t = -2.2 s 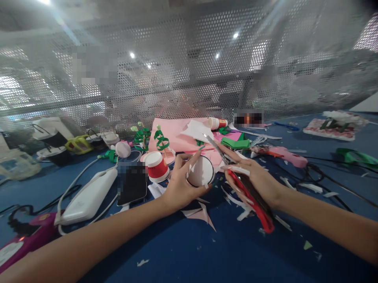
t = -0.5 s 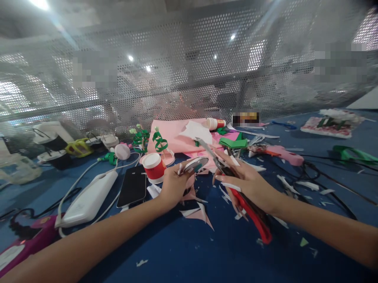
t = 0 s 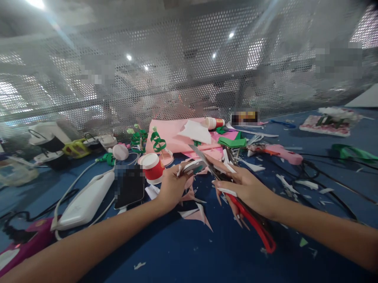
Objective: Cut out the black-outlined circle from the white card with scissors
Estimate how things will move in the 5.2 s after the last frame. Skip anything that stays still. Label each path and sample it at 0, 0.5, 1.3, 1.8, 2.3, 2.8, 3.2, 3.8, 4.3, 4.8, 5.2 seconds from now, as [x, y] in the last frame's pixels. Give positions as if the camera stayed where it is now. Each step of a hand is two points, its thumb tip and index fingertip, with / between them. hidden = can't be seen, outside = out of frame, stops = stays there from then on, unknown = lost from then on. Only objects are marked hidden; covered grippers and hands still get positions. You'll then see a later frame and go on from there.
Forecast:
white card circle with black outline: [193, 167] [196, 172] [201, 175] [205, 180] [200, 170] [200, 168] [195, 164] [197, 165] [196, 167] stops
red-handled scissors: [229, 186] [227, 189] [237, 168] [238, 166] [243, 159] [234, 163] [227, 170] [226, 179] [225, 182] [226, 183] [226, 186]
left hand: [193, 172]/[200, 167] [196, 177]/[204, 172] [196, 174]/[193, 160] [199, 177]/[195, 160] [195, 173]/[196, 164] [199, 176]/[199, 169] [198, 172]/[195, 167] [198, 173]/[199, 168] [197, 174]/[198, 169] [195, 173]/[199, 170] [194, 175]/[199, 169]
right hand: [215, 182]/[211, 154] [213, 185]/[207, 157] [219, 170]/[225, 135] [219, 171]/[217, 141] [223, 159]/[227, 156] [218, 163]/[219, 157] [217, 173]/[212, 155] [215, 179]/[211, 156] [214, 182]/[211, 157] [212, 184]/[209, 158] [212, 185]/[209, 159]

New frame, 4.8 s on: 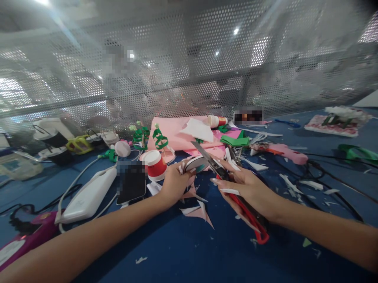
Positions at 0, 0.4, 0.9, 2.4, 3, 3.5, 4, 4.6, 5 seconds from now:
white card circle with black outline: [197, 164] [197, 166] [195, 165] [197, 165] [197, 166] [198, 163] [207, 168] [206, 168] [203, 165]
red-handled scissors: [228, 181] [228, 184] [227, 184] [229, 180] [228, 180] [233, 167] [232, 168] [232, 168] [228, 171]
left hand: [197, 170]/[201, 168] [196, 173]/[201, 167] [195, 170]/[200, 164] [195, 171]/[199, 166] [198, 169]/[197, 161] [195, 164]/[195, 152] [205, 176]/[200, 165] [205, 176]/[205, 165] [199, 167]/[196, 165]
right hand: [214, 181]/[211, 156] [214, 182]/[211, 156] [213, 185]/[211, 155] [216, 180]/[213, 155] [215, 182]/[208, 158] [219, 168]/[221, 169] [218, 168]/[227, 180] [218, 169]/[227, 179] [215, 172]/[223, 182]

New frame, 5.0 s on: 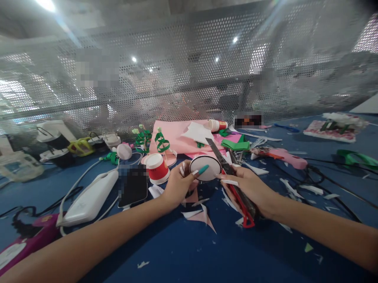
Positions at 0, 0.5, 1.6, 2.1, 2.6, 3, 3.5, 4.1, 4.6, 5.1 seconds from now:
red-handled scissors: [231, 175] [237, 172] [236, 182] stops
right hand: [218, 175]/[226, 186] [225, 171]/[219, 163] [224, 179]/[212, 162] [223, 179]/[211, 164] [223, 178]/[213, 161] [223, 179]/[212, 162] [222, 178]/[214, 159] [222, 179]/[213, 173] [221, 181]/[213, 170] [220, 181]/[213, 175]

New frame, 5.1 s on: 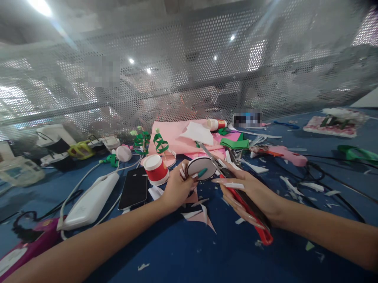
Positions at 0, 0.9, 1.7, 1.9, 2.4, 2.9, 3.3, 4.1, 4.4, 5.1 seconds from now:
left hand: [198, 177]/[197, 171] [196, 171]/[194, 164] [198, 179]/[199, 174] [198, 178]/[199, 173] [195, 175]/[197, 169] stops
right hand: [218, 181]/[211, 175] [219, 182]/[210, 165] [220, 181]/[210, 165] [220, 180]/[210, 165] [220, 182]/[209, 168] [218, 183]/[209, 176] [217, 182]/[208, 173] [219, 182]/[211, 165] [217, 182]/[209, 175] [217, 183]/[207, 174]

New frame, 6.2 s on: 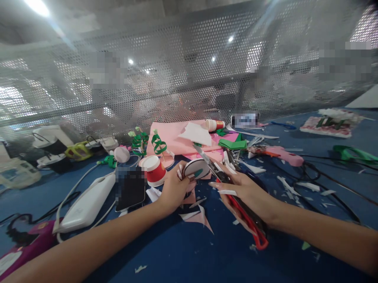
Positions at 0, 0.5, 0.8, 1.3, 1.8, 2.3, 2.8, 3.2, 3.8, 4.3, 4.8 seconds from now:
left hand: [192, 177]/[194, 171] [192, 180]/[196, 174] [190, 179]/[195, 172] [191, 180]/[197, 172] [191, 180]/[197, 172] [189, 179]/[196, 170] [191, 180]/[198, 170] [195, 179]/[198, 167] [197, 171]/[196, 164] [196, 172]/[191, 164] [195, 174]/[194, 166]

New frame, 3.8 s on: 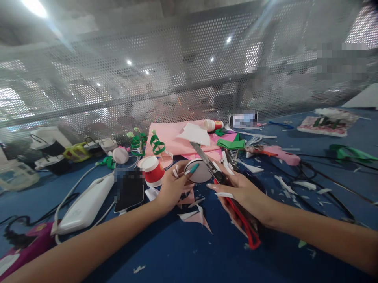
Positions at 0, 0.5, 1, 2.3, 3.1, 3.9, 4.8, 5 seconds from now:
left hand: [196, 171]/[194, 164] [194, 173]/[189, 164] [193, 175]/[193, 167] [192, 179]/[198, 168] [191, 179]/[198, 168] [190, 181]/[198, 170] [192, 176]/[194, 167] [191, 177]/[193, 168]
right hand: [211, 188]/[210, 162] [214, 182]/[208, 164] [213, 184]/[206, 165] [213, 186]/[204, 172] [211, 188]/[210, 162] [212, 188]/[210, 162] [212, 184]/[213, 159] [211, 187]/[212, 160]

